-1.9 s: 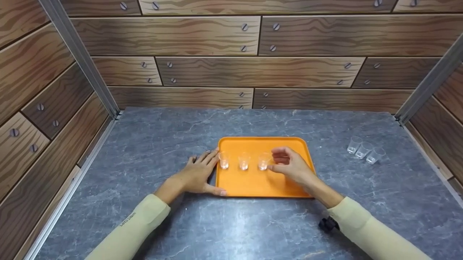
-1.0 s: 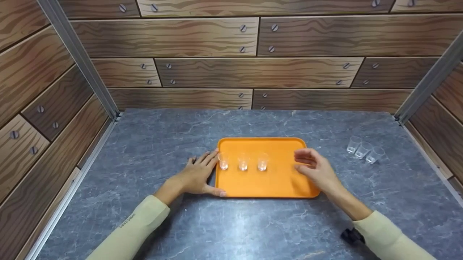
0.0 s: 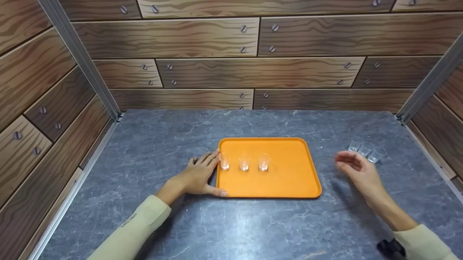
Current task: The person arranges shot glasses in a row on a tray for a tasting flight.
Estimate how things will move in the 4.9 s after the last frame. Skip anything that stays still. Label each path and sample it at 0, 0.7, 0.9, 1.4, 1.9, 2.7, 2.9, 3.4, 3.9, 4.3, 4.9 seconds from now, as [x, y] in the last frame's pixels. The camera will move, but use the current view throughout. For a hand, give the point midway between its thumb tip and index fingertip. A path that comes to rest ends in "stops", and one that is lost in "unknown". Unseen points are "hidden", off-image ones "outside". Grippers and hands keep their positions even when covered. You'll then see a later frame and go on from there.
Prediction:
clear shot glass: [376, 155] [376, 155] [376, 155] [376, 155] [376, 155] [375, 157] [375, 157] [374, 161] [376, 161] [372, 159] [363, 156]

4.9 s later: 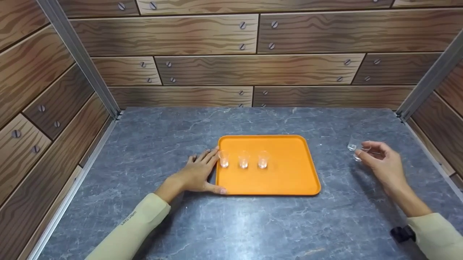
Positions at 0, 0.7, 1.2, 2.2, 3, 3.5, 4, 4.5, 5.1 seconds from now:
clear shot glass: [362, 153] [345, 152] [331, 151] [306, 157] [289, 161] [284, 161] stops
right hand: [360, 152] [345, 151] [334, 150] [307, 156] [290, 160] stops

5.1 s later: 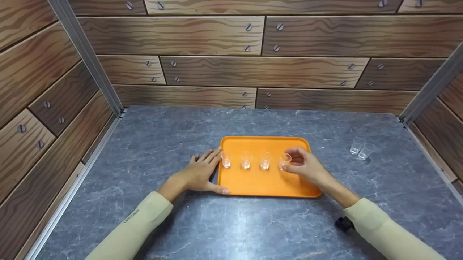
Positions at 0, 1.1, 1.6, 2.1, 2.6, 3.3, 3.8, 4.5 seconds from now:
right hand: [289, 162] [299, 166] [311, 164] [333, 160] [359, 157] [371, 153] stops

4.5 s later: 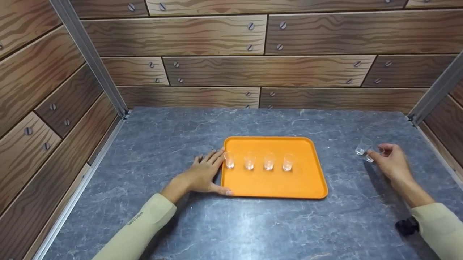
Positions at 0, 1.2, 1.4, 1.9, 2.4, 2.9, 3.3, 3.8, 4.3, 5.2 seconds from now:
clear shot glass: [373, 154] [369, 160] [365, 160] [360, 155] [353, 154] [340, 156] [328, 158] [317, 161] [308, 163] [306, 163]
right hand: [375, 151] [371, 158] [369, 158] [365, 154] [355, 154] [342, 155] [332, 156] [319, 160] [311, 162] [309, 163]

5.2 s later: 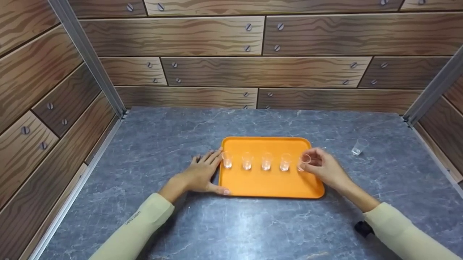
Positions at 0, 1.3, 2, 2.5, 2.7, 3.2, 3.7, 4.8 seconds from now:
right hand: [306, 163] [317, 163] [339, 160] [353, 159] [357, 159] [367, 156] [365, 150] [358, 149]

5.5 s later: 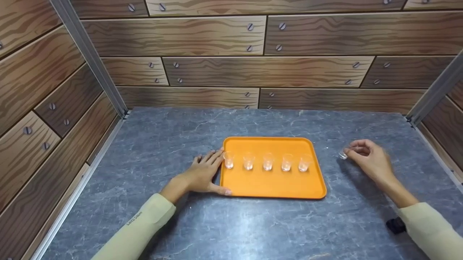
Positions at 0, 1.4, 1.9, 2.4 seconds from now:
clear shot glass: [347, 152] [320, 161] [317, 164] [315, 165]
right hand: [351, 151] [322, 163] [319, 166] [319, 167]

